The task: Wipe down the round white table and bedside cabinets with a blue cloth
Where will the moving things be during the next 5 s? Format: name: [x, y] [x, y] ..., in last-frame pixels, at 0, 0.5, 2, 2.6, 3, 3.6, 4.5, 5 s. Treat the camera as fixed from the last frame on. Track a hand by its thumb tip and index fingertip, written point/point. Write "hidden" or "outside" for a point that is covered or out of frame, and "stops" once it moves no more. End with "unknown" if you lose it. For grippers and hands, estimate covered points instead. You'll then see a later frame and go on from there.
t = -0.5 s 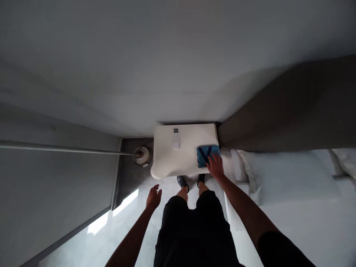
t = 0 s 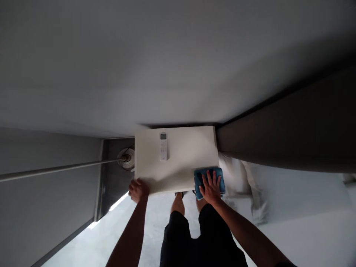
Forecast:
blue patterned cloth: [209, 182] [205, 133] [209, 169] [193, 146] [191, 144] [186, 164] [172, 169] [167, 146]
white remote control: [164, 147] [164, 147] [159, 156] [126, 186] [127, 180] stops
left hand: [138, 180]/[135, 180] [138, 180]/[133, 181] [160, 166]/[154, 156] [134, 191]/[128, 188] [134, 184]/[127, 181] unknown
right hand: [200, 184]/[200, 172] [197, 135]/[200, 126] [201, 172]/[203, 161] [186, 147]/[188, 138] [185, 145]/[188, 135] [182, 167]/[184, 157] [167, 177]/[169, 166] [164, 146]/[169, 136]

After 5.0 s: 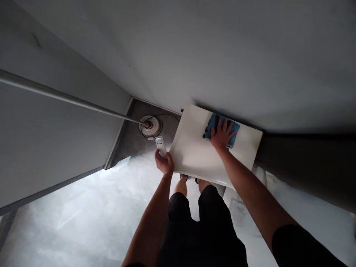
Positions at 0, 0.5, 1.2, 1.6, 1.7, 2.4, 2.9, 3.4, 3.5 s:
blue patterned cloth: [221, 131] [206, 159] [191, 157] [195, 126] [198, 115] [206, 172] [190, 169] [189, 122] [190, 119]
white remote control: [161, 148] [161, 147] [160, 147] [142, 170] [141, 176] [146, 177] [141, 182] [143, 183] [141, 186]
right hand: [212, 130]/[219, 121] [195, 159]/[198, 149] [181, 157]/[185, 146] [185, 124]/[192, 115] [187, 114]/[195, 105] [195, 175]/[196, 165] [181, 173]/[182, 163] [177, 124]/[177, 116] [175, 123]/[177, 116]

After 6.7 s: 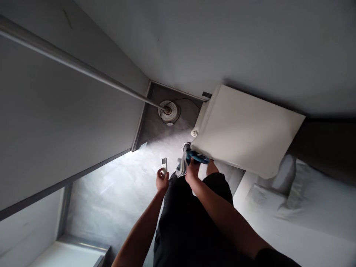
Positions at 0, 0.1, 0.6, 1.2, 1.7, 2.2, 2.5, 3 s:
blue patterned cloth: hidden hidden [196, 137] [242, 169] [223, 163] [268, 176] [288, 188] [269, 164]
white remote control: [164, 166] [165, 166] [169, 162] [174, 158] [176, 154] [224, 130] [235, 118] [236, 115]

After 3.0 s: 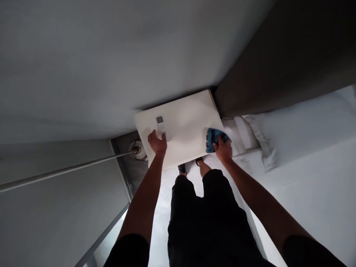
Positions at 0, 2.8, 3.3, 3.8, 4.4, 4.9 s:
blue patterned cloth: [217, 139] outside outside outside hidden outside
left hand: [164, 134]/[156, 130] outside outside unknown
right hand: [214, 144]/[219, 136] outside outside unknown

